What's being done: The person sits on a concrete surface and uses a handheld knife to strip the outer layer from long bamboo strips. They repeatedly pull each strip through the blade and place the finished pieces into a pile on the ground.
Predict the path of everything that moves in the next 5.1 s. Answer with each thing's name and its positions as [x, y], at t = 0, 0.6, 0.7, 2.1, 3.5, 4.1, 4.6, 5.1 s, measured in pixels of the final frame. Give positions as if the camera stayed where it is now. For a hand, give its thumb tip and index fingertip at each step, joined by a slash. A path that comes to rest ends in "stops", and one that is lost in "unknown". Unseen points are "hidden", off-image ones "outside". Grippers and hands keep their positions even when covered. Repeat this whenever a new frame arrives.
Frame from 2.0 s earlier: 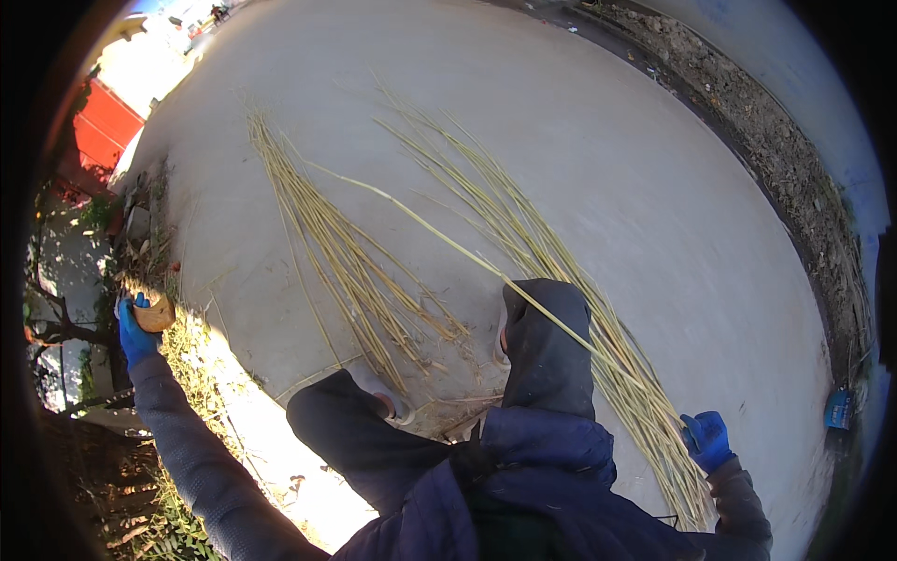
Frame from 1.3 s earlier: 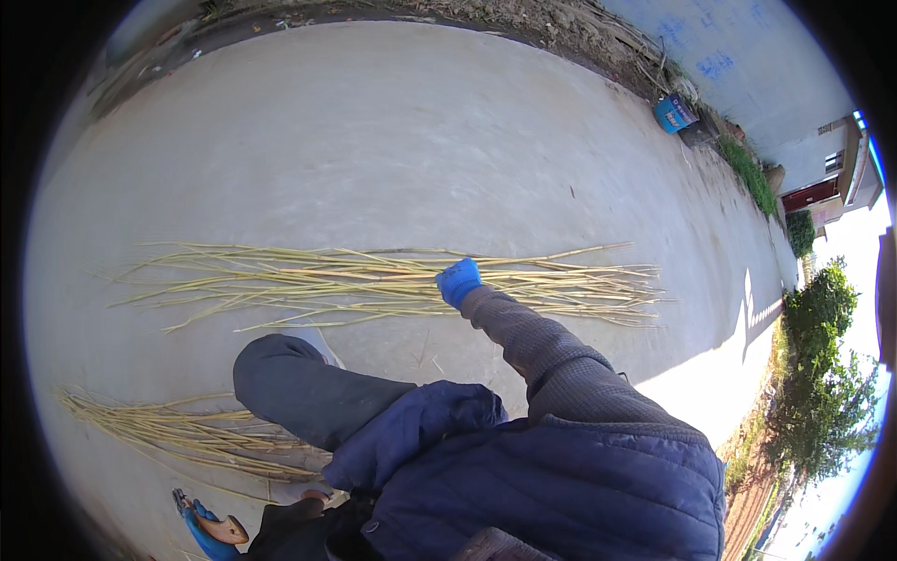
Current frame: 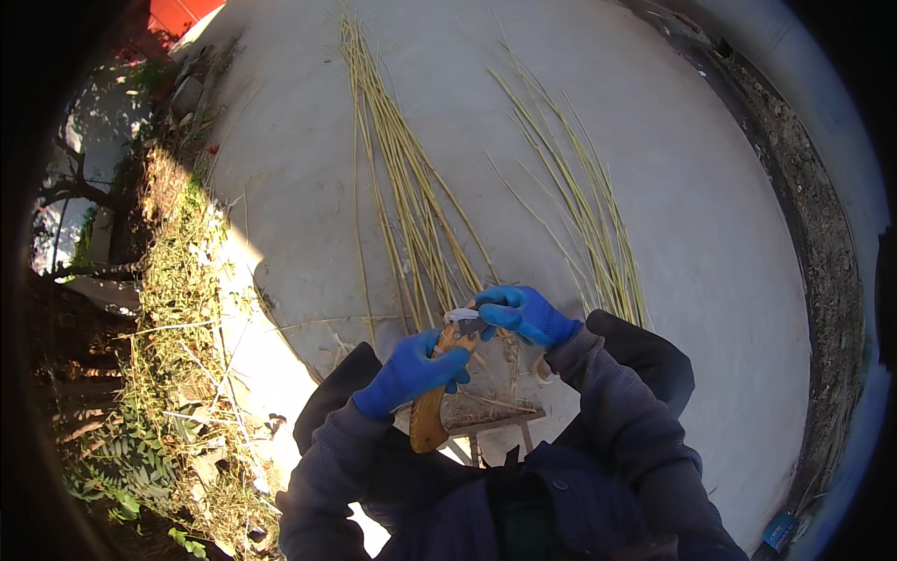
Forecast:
wooden-handled stripping knife: [440, 376] [370, 340] [370, 340] [394, 316] [426, 321] [422, 324] [385, 345] [403, 454]
long thin bamboo strip: [443, 187] [443, 187] [443, 187] [654, 165] [774, 181] [839, 183] [654, 170] [508, 116]
left hand: [462, 355]/[462, 353] [370, 340]/[379, 336] [372, 345]/[379, 342] [391, 274]/[396, 273] [438, 285]/[437, 288] [430, 284]/[432, 285] [382, 308]/[387, 303] [409, 430]/[417, 425]
right hand: [483, 309]/[468, 306] [511, 315]/[520, 310] [509, 314]/[518, 309] [838, 371]/[839, 371] unknown

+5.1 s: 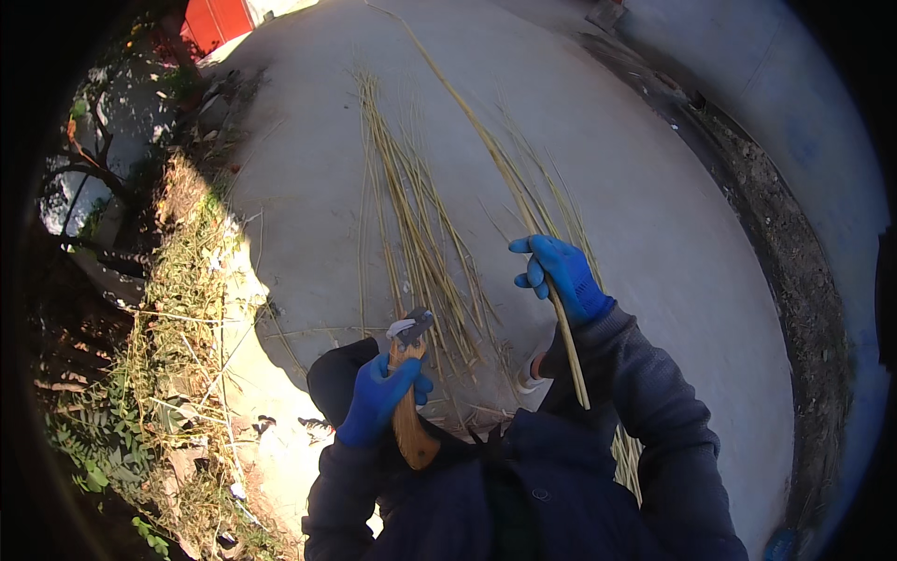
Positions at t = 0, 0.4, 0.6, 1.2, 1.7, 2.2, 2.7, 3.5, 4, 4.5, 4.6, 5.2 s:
wooden-handled stripping knife: [406, 388] [432, 445] [428, 448] [427, 450] [422, 449] [417, 432] [426, 394] [469, 329] [421, 260] [463, 293] [434, 268] [522, 297]
long thin bamboo strip: [498, 154] [438, 192] [418, 201] [419, 205] [425, 210] [408, 256] [399, 240] [423, 215] [489, 269] [487, 257] [486, 255] [544, 250]
left hand: [415, 361]/[419, 366] [451, 438]/[453, 435] [452, 436]/[452, 431] [449, 437]/[449, 430] [443, 438]/[443, 426] [429, 411]/[431, 411] [431, 360]/[437, 361] [464, 294]/[474, 291] [421, 220]/[427, 219] [463, 257]/[471, 258] [449, 231]/[458, 234] [531, 264]/[530, 263]
right hand: [542, 240]/[518, 250] [442, 212]/[430, 227] [416, 216]/[412, 229] [411, 220]/[413, 235] [416, 229]/[426, 244] [422, 287]/[415, 293] [456, 374]/[460, 375] [494, 323]/[500, 320] [633, 460]/[630, 445] [560, 378]/[558, 378] [600, 419]/[595, 413] [606, 368]/[597, 364]

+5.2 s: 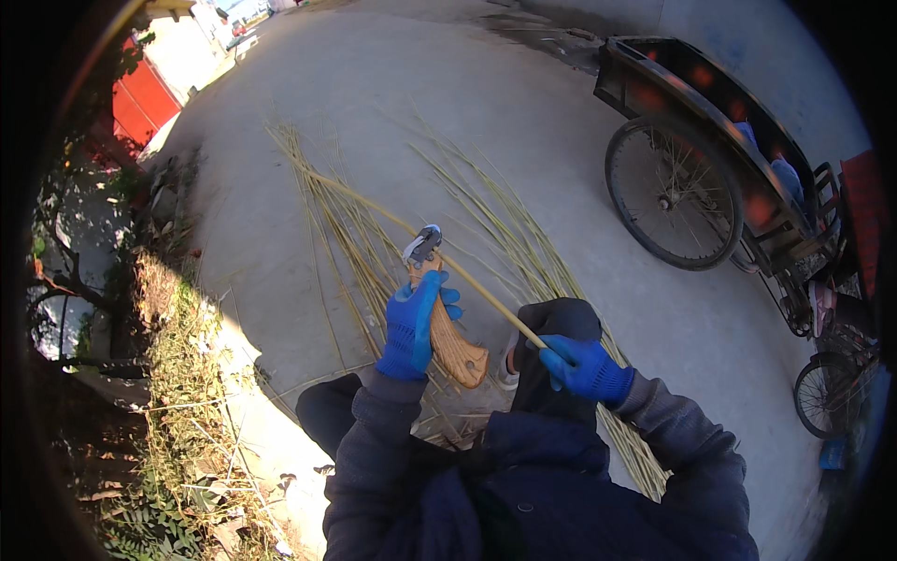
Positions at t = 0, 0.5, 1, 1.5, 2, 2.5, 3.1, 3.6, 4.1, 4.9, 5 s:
wooden-handled stripping knife: [439, 311] [441, 326] [443, 323] [449, 321] [432, 317] [404, 308] [483, 331] [341, 268] [339, 287] [326, 310] [292, 299]
long thin bamboo strip: [446, 259] [451, 270] [466, 266] [469, 275] [464, 288] [455, 316] [501, 288] [467, 307] [462, 321] [482, 368] [485, 362]
left hand: [433, 279]/[441, 275] [440, 294]/[447, 292] [446, 286]/[452, 287] [440, 285]/[446, 281] [429, 283]/[435, 284] [396, 272]/[404, 268] [488, 298]/[489, 297] [326, 237]/[334, 233] [322, 257]/[330, 252] [312, 281]/[325, 277] [282, 271]/[295, 270]
right hand: [547, 356]/[540, 354] [539, 367]/[526, 358] [550, 375]/[550, 356] [557, 392]/[562, 376] [606, 427]/[601, 404] [582, 436]/[580, 423] [535, 355]/[528, 349] [590, 427]/[576, 417] [574, 397]/[561, 392] [605, 444]/[595, 440] [611, 449]/[601, 445]

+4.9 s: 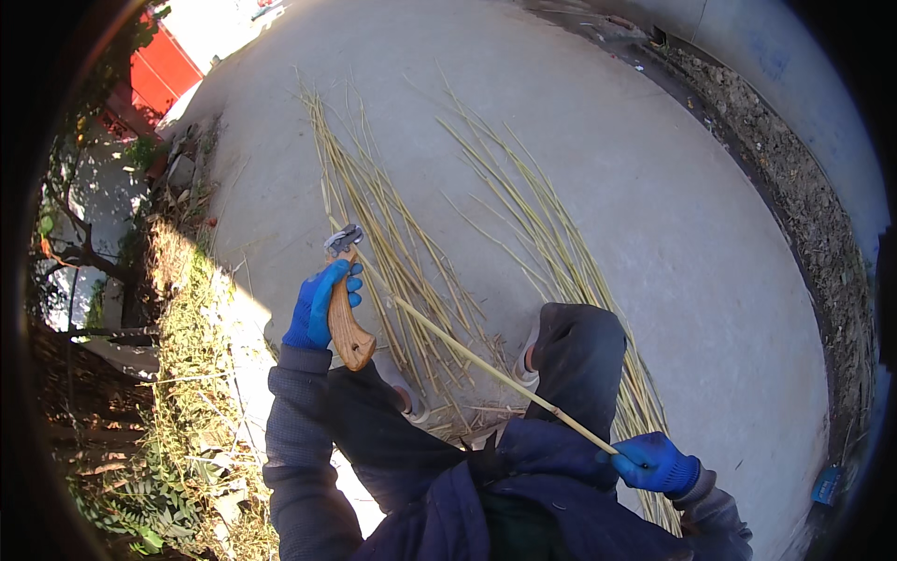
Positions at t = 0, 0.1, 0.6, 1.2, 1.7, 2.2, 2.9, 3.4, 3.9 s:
wooden-handled stripping knife: [341, 300] [305, 285] [250, 297] [260, 309] [248, 307] [328, 326] [342, 323] [366, 328] [378, 343]
long thin bamboo strip: [505, 379] [508, 373] [512, 425] [510, 441] [514, 446] [523, 436] [637, 365] [642, 432] [648, 351]
left hand: [326, 269]/[341, 263] [295, 256]/[309, 253] [244, 266]/[254, 266] [256, 278]/[269, 282] [241, 275]/[255, 276] [318, 288]/[339, 288] [346, 302]/[358, 299] [368, 307]/[380, 302] [380, 312]/[391, 316]
right hand: [619, 467]/[609, 461] [624, 473]/[614, 467] [636, 498]/[627, 495] [640, 501]/[635, 498] [640, 508]/[629, 500] [597, 475]/[583, 461] [606, 341]/[611, 341] [499, 177]/[498, 185] [629, 74]/[631, 68]

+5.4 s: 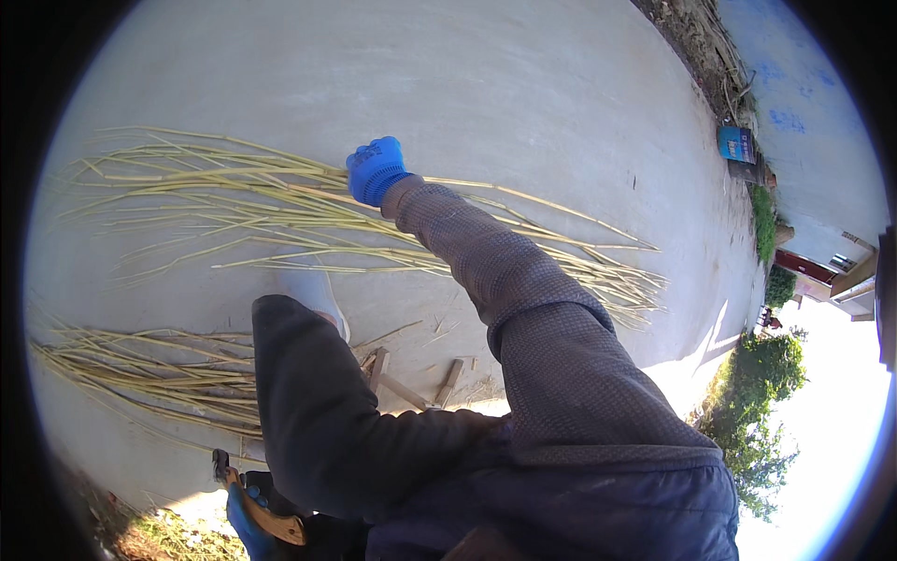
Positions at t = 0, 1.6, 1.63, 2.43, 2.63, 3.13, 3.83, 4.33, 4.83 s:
wooden-handled stripping knife: [252, 506] outside outside outside outside outside [224, 556] [227, 555] [235, 546]
thin kinked bamboo strip: hidden [115, 478] [115, 478] [159, 466] [126, 506] hidden hidden outside outside
left hand: [229, 477]/[243, 475] outside outside outside outside/[199, 556] outside/[189, 546] outside/[189, 540] outside/[191, 539] [210, 557]/[202, 528]
right hand: [361, 173]/[365, 173] [238, 323]/[241, 307] [239, 320]/[242, 306] [170, 403]/[179, 397] [115, 444]/[125, 436] [116, 478]/[119, 448] unknown

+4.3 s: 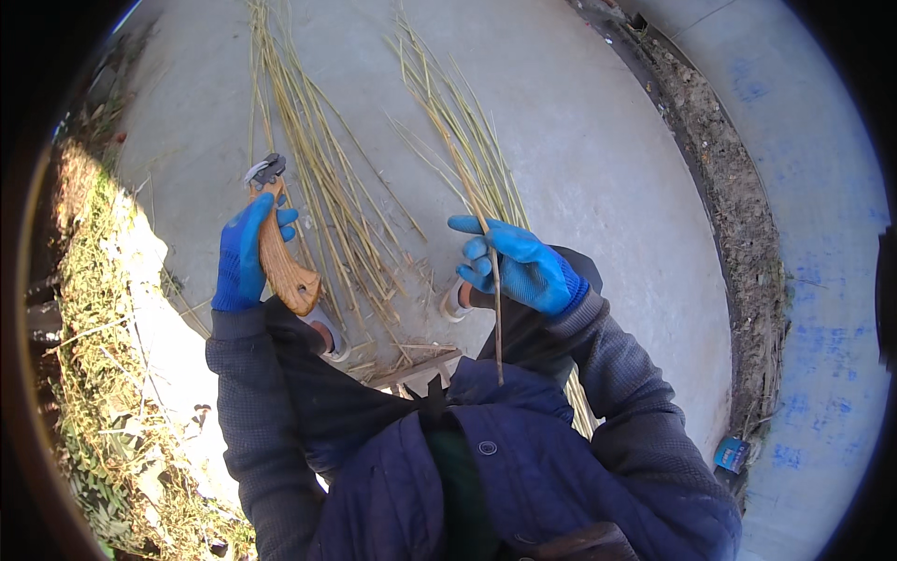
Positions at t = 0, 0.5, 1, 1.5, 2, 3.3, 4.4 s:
wooden-handled stripping knife: [275, 241] [300, 252] [302, 268] [347, 435] [375, 474] [376, 245] [335, 210]
thin kinked bamboo strip: [462, 175] [444, 208] [415, 226] [373, 225] [365, 230] [407, 252] [243, 143]
left hand: [265, 201]/[278, 194] [294, 211]/[305, 211] [301, 225]/[309, 227] [357, 405]/[362, 400] [393, 453]/[391, 452] [383, 208]/[392, 203] [336, 168]/[335, 172]
right hand: [497, 228]/[458, 225] [466, 263]/[438, 262] [433, 271]/[409, 274] [376, 262]/[363, 264] [358, 257]/[357, 263] [447, 323]/[446, 325] [461, 261]/[451, 261]

